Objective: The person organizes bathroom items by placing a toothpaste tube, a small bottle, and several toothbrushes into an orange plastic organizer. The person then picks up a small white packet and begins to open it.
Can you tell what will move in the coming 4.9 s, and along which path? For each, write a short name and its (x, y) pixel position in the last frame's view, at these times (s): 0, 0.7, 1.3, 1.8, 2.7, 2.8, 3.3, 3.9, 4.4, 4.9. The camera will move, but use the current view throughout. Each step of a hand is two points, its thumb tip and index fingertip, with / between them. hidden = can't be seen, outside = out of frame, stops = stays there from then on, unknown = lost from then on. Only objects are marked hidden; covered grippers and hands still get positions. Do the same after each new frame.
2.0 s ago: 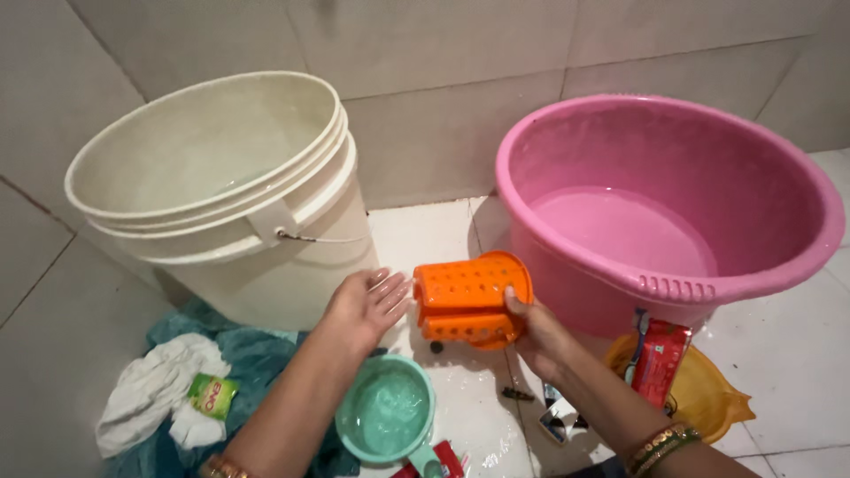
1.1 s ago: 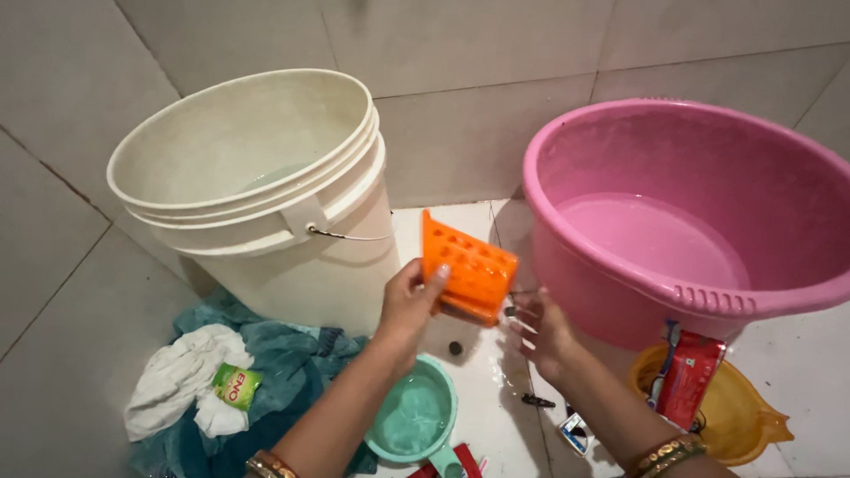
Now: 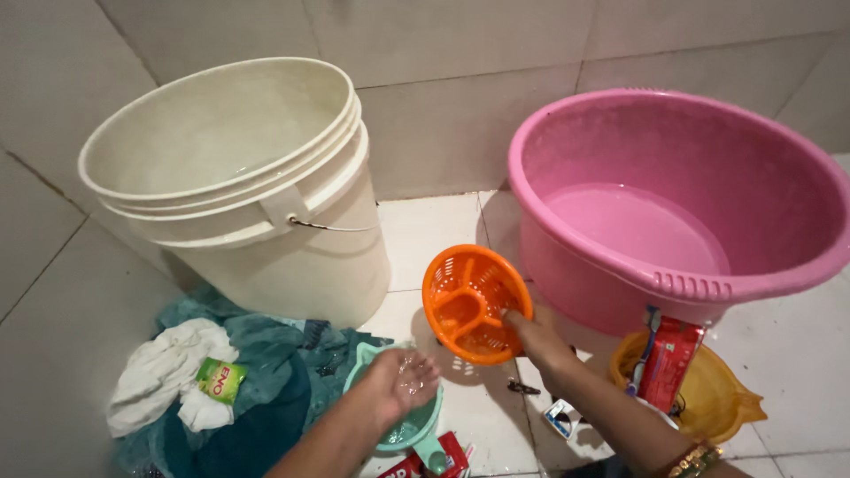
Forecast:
orange plastic organizer: (477, 304) (473, 309) (494, 323) (487, 325) (493, 318) (496, 323) (490, 314) (487, 317) (503, 309) (475, 278)
left hand: (409, 353)/(420, 357) (392, 380)/(404, 383) (404, 350)/(418, 352) (390, 337)/(400, 332) (415, 333)/(434, 334) (452, 293)/(480, 293) (382, 346)/(392, 356) (408, 339)/(419, 345) (404, 292)/(427, 291) (419, 297)/(437, 285)
right hand: (505, 312)/(499, 312) (506, 320)/(499, 315) (524, 326)/(521, 326) (518, 320)/(518, 308) (521, 330)/(513, 330) (516, 333)/(504, 334) (514, 329)/(512, 321) (515, 331)/(513, 318) (533, 328)/(528, 313) (514, 328)/(464, 298)

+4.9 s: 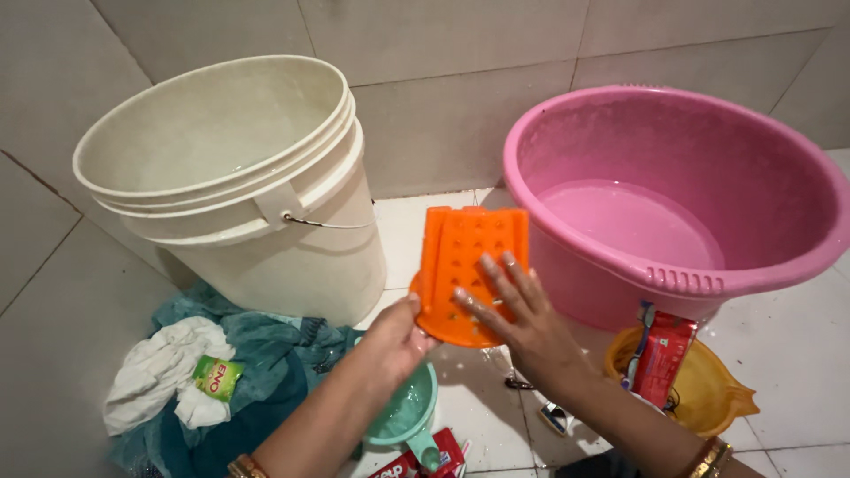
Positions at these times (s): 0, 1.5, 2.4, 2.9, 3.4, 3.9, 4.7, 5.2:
orange plastic organizer: (470, 274) (429, 288) (409, 314) (395, 322) (398, 330) (386, 315) (382, 328) (380, 332)
mint green plastic mug: (401, 402) (468, 382) (475, 403) stops
left hand: (414, 293)/(433, 281) (385, 302)/(391, 297) (374, 333)/(379, 319) (341, 328)/(353, 321) (347, 331)/(366, 326) (327, 330)/(350, 320) (323, 339)/(348, 324) (319, 343)/(344, 330)
right hand: (508, 323)/(457, 294) (448, 397)/(457, 394) (459, 272)/(449, 264) (491, 358)/(484, 358) (413, 269)/(398, 269) (491, 365)/(489, 366) (479, 315)/(470, 315) (497, 341)/(490, 347)

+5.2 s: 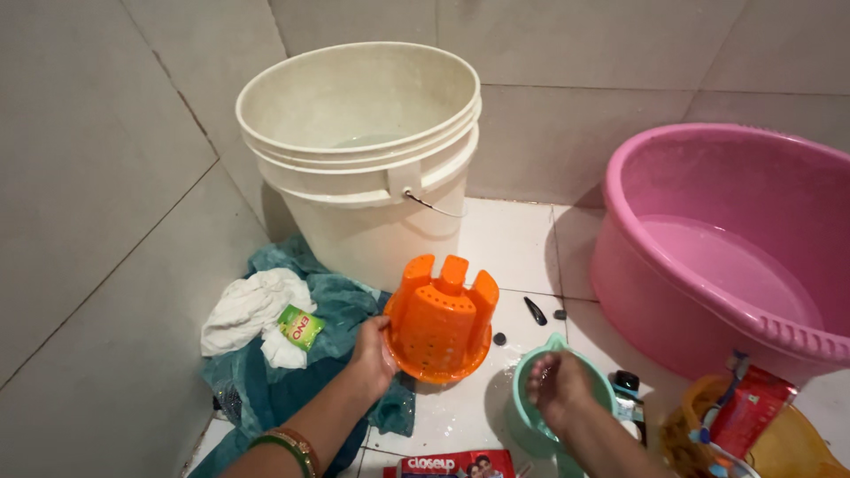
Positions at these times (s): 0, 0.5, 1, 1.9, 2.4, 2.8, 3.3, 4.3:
orange plastic organizer: (441, 320) (442, 338) (444, 334) (448, 340) (463, 337) (456, 351) (461, 322) (438, 306)
mint green plastic mug: (560, 397) (560, 397) (560, 397) (560, 397) (560, 397) (558, 391) (540, 300) (548, 340)
left hand: (385, 318)/(407, 311) (387, 323)/(412, 317) (387, 318)/(409, 315) (389, 322)/(407, 322) (458, 346)/(468, 326) (440, 389)/(454, 381) (461, 363)/(475, 338) (389, 268)/(405, 274)
right hand: (551, 355)/(543, 360) (516, 271)/(499, 262) (543, 395)/(548, 375) (532, 294)/(525, 282) (554, 460)/(561, 390) (570, 416)/(584, 401) (533, 341)/(535, 314) (554, 357)/(572, 353)

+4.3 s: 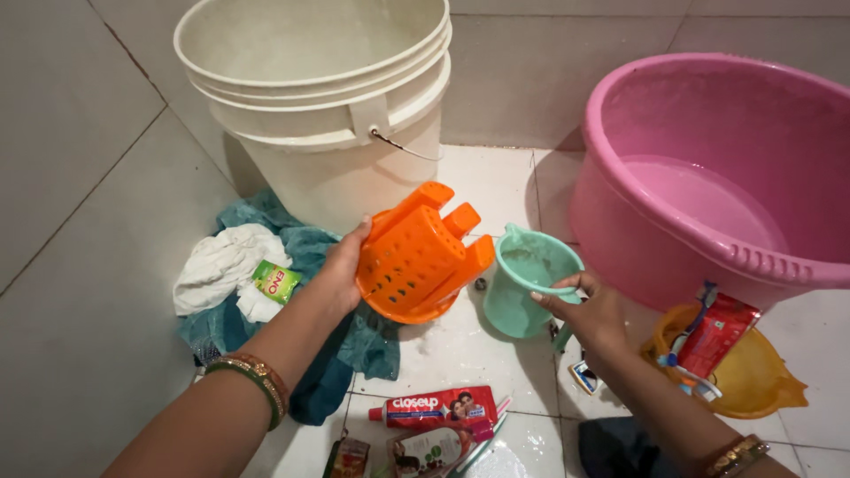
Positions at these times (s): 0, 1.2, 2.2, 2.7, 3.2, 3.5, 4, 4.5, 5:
orange plastic organizer: (420, 256) (457, 260) (441, 324) (456, 292) (428, 276) (452, 329) (462, 313) (457, 306) (451, 310)
mint green plastic mug: (531, 281) (523, 258) stops
left hand: (367, 219)/(384, 225) (409, 222)/(427, 230) (390, 343)/(377, 331) (389, 317)/(371, 275) (373, 316)/(341, 274) (365, 317)/(350, 279) (366, 305)/(360, 285) (365, 306)/(368, 293) (373, 311)/(377, 300)
right hand: (537, 298)/(554, 294) (460, 328)/(492, 244) (448, 370)/(476, 295) (449, 336)/(488, 270) (442, 326)/(493, 245) (458, 319)/(494, 290) (498, 296)/(487, 309) (496, 289)/(489, 294) (490, 294)/(482, 306)

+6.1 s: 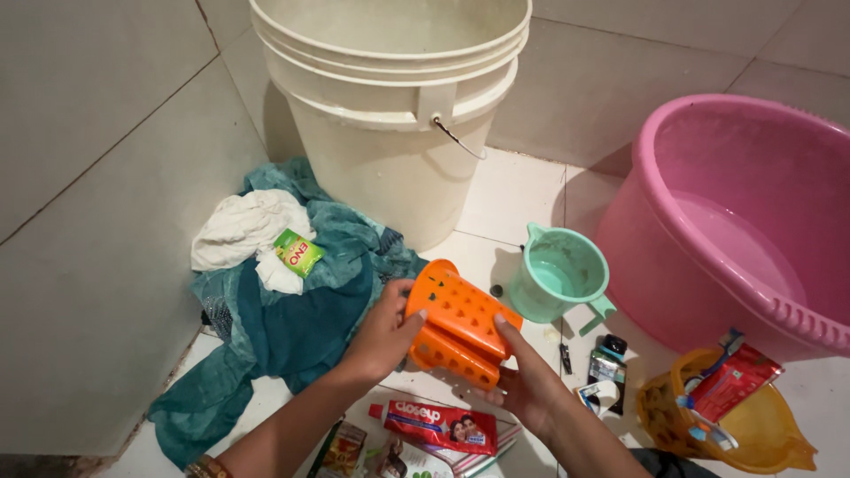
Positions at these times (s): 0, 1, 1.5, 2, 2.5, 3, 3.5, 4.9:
orange plastic organizer: (461, 325) (455, 316) (454, 316) (451, 265) (462, 261) (461, 314) (454, 320) (423, 313)
left hand: (422, 314)/(418, 288) (411, 304)/(408, 279) (411, 305)/(407, 279) (383, 292)/(376, 265) (402, 297)/(394, 282) (425, 326)/(421, 314) (416, 352)/(414, 344) (402, 388)/(417, 365)
right hand: (503, 318)/(489, 335) (475, 338)/(484, 329) (475, 338)/(482, 331) (466, 336)/(504, 286) (479, 332)/(524, 276) (478, 350)/(495, 322) (479, 350)/(499, 330) (461, 306)/(460, 281)

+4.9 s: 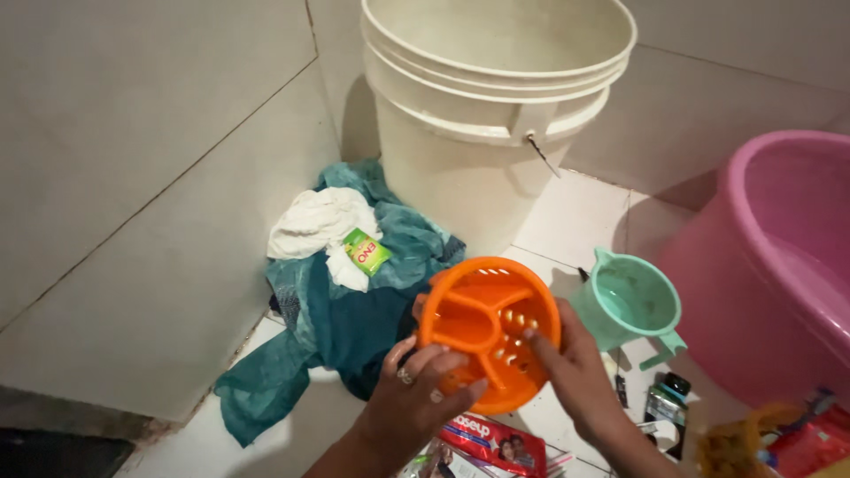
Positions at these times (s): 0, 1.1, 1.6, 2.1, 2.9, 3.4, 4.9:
orange plastic organizer: (489, 332) (428, 349) (455, 364) (514, 350) (484, 321) (489, 327) (494, 371)
green ENO packet: (365, 251) (370, 256) (512, 380) (542, 399) (498, 358) (504, 367) (504, 405)
red Closeup toothpaste tube: (494, 443) (494, 443) (494, 443) (494, 443) (463, 437) (554, 424) (700, 325)
left hand: (461, 404)/(481, 384) (383, 325)/(386, 311) (406, 331)/(411, 331) (463, 321)/(471, 313) (436, 299)/(442, 302) (444, 303)/(449, 306) (449, 341)/(453, 337)
right hand: (528, 329)/(527, 304) (376, 243)/(382, 229) (529, 374)/(526, 362) (584, 417)/(571, 386) (458, 454)/(474, 428) (553, 445)/(552, 418) (703, 302)/(713, 305)

